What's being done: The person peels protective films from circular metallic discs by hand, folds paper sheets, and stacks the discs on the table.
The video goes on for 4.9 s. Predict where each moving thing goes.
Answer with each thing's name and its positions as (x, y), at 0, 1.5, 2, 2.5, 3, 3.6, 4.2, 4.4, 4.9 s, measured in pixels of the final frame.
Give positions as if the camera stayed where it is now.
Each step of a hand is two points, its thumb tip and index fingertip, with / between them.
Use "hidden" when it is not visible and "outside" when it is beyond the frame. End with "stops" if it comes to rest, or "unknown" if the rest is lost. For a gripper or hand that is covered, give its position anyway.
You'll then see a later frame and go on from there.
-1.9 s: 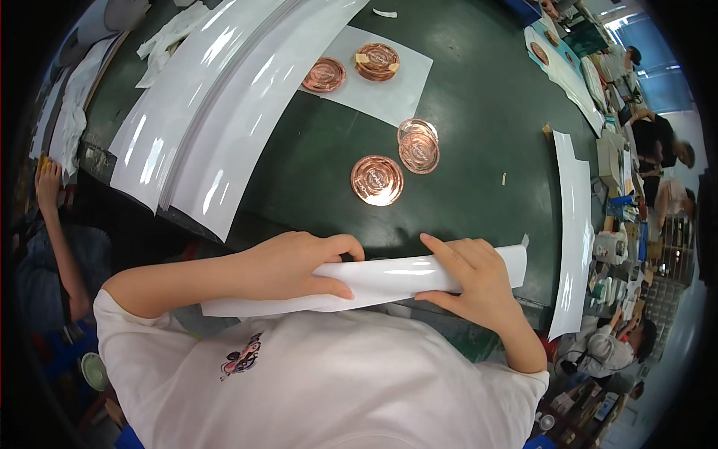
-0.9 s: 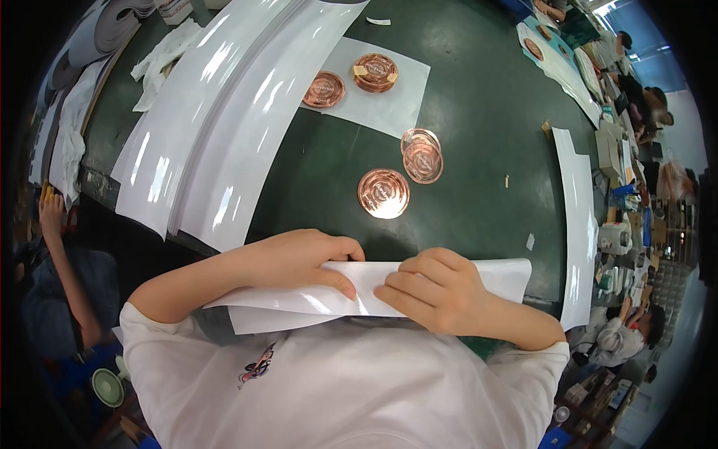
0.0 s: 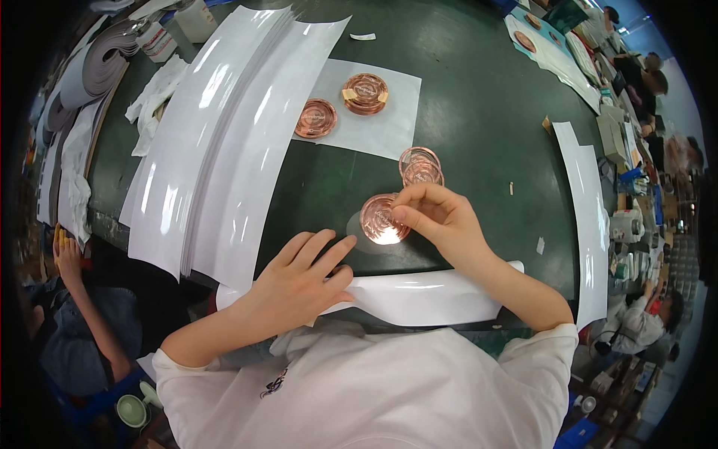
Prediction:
clear round film: (372, 229) (377, 228) (376, 228) (376, 228) (377, 227) (423, 179) hidden hidden hidden
left hand: (349, 298)/(335, 277) (354, 302)/(339, 279) (353, 302)/(338, 279) (353, 302)/(337, 279) (353, 301)/(337, 279) (356, 300)/(341, 278) (366, 296)/(354, 273) (371, 296)/(358, 275) (363, 311)/(353, 287)
right hand: (398, 211)/(395, 206) (399, 223)/(400, 215) (395, 221)/(395, 217) (394, 223)/(394, 217) (396, 218)/(399, 208) (434, 174)/(439, 153) (399, 244)/(396, 195) (400, 245)/(399, 194) (404, 242)/(393, 199)

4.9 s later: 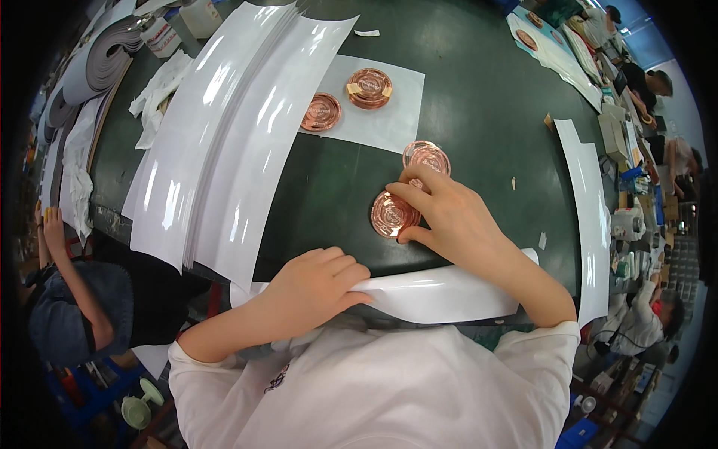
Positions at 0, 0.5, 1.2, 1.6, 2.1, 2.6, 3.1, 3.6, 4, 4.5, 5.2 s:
glossy white backing paper strip: (387, 295) (384, 290) (401, 304) (397, 310) (390, 310) (388, 305) (383, 302) (380, 296) (377, 291) stops
clear round film: hidden hidden hidden hidden hidden hidden hidden (447, 254) (395, 220) stops
left hand: (366, 305)/(357, 281) (360, 285)/(355, 271) (402, 307)/(395, 289) (394, 303)/(386, 292) (386, 301)/(382, 290) (382, 288)/(385, 284) (383, 278)/(379, 282) (363, 293)/(355, 282) (360, 288)/(354, 277) stops
right hand: (407, 235)/(397, 193) (427, 285)/(417, 234) (434, 301)/(426, 279) (428, 295)/(420, 288) (409, 297)/(404, 282) (414, 289)/(407, 277) (419, 299)/(408, 292) (468, 259)/(472, 246) (411, 211)/(408, 205) (406, 220)/(404, 213) (405, 219)/(404, 211)

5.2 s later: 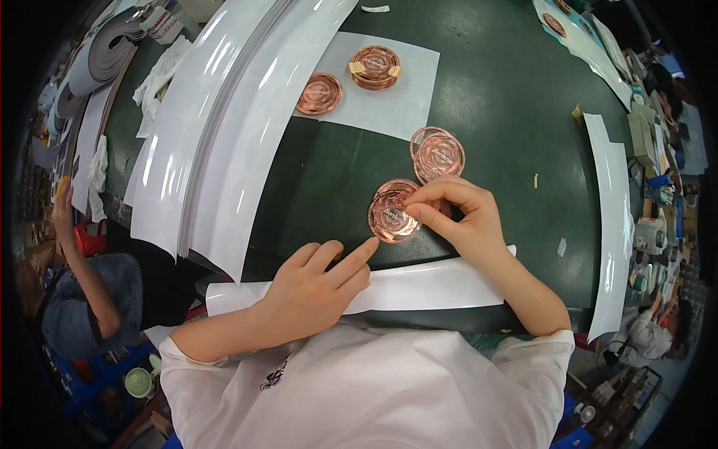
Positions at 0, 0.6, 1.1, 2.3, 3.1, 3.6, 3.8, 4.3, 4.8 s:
glossy white backing paper strip: (375, 290) (380, 294) (384, 288) (368, 308) (359, 309) (354, 303) (335, 302) (326, 292) (327, 291)
clear round film: (395, 213) (436, 161) hidden hidden hidden hidden hidden hidden hidden
clear round film: hidden hidden hidden hidden hidden hidden (463, 212) (400, 208) (401, 208)
left hand: (354, 282)/(354, 275) (363, 293)/(363, 274) (354, 277)/(355, 265) (402, 267)/(393, 283) (387, 269)/(378, 277) (372, 275)/(351, 279) (363, 284)/(349, 283) (357, 274)/(341, 271) (357, 273)/(341, 270)
right hand: (411, 214)/(410, 204) (450, 160)/(452, 133) (465, 297)/(448, 237) (435, 280)/(433, 270) (416, 285)/(412, 266) (460, 286)/(462, 281) (483, 208)/(484, 196) (420, 202)/(417, 195) (420, 201)/(418, 192)

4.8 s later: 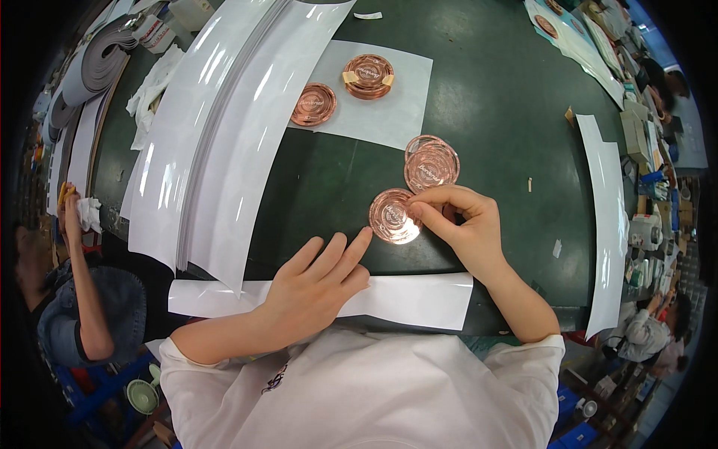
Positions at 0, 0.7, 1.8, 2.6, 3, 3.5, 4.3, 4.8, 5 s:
glossy white backing paper strip: (325, 300) (325, 300) (361, 305) (372, 326) (364, 331) (354, 322) (336, 309) stops
left hand: (355, 281)/(339, 278) (354, 282)/(339, 279) (355, 285)/(355, 272) (410, 307)/(405, 296) (412, 304)/(412, 293) (392, 281)/(387, 287) (359, 281)/(353, 271) (361, 279)/(351, 275) unknown
right hand: (415, 209)/(413, 200) (411, 208)/(412, 199) (438, 295)/(439, 239) (449, 295)/(452, 274) (440, 291)/(440, 275) (453, 309)/(439, 304) (423, 204)/(422, 198) (417, 210)/(418, 204) (415, 210)/(416, 203)

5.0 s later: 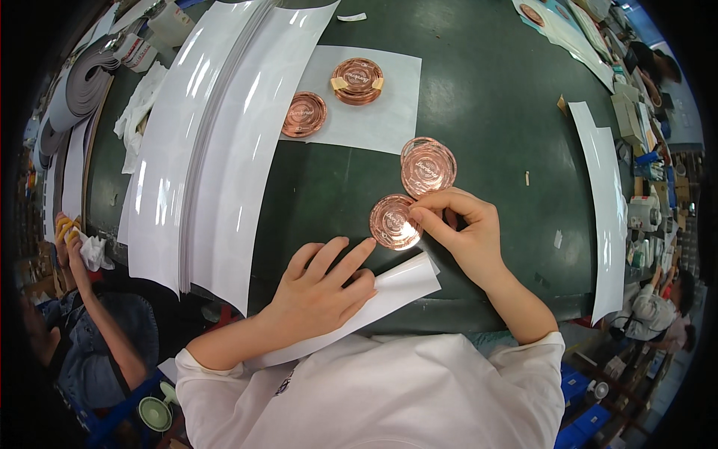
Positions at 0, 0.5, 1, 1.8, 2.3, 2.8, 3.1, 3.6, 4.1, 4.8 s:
glossy white backing paper strip: (343, 318) (342, 318) (342, 318) (341, 320) (342, 321) (342, 322) (342, 322) (342, 321) (351, 322) (365, 324)
clear round film: (396, 222) (396, 222) (395, 221) (394, 230) (394, 233) (395, 229) (394, 225) (394, 225) (393, 225) (428, 166)
right hand: (415, 213)/(415, 207) (415, 213)/(415, 207) (411, 211)/(414, 204) (407, 244)/(411, 243) (422, 235)/(424, 229) (411, 223)/(415, 215) (409, 223)/(412, 215) (409, 222)/(412, 215) (406, 222)/(410, 215) (438, 156)/(449, 133)

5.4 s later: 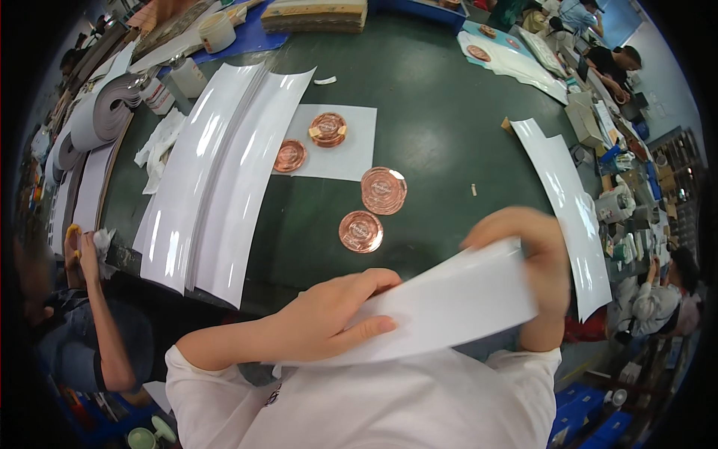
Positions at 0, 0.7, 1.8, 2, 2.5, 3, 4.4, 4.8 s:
glossy white backing paper strip: (409, 317) (556, 202) (567, 215) stops
stack of film-covered copper discs: (384, 191) (384, 191) (376, 188) (377, 185) (377, 182) (391, 177) (392, 184) (388, 190)
left hand: (384, 318)/(389, 284) (350, 249)/(355, 195) (377, 212)/(372, 152) (378, 212)/(377, 157) (378, 200)/(371, 167) (394, 203)/(381, 154) (389, 222)/(390, 146) (394, 224)/(394, 159)
right hand: (492, 256)/(481, 240) (593, 279)/(593, 271) (389, 214)/(383, 162) (390, 211)/(383, 162) (386, 201)/(386, 163) (389, 186)/(393, 157) (380, 202)/(381, 169) (391, 188)/(391, 181)

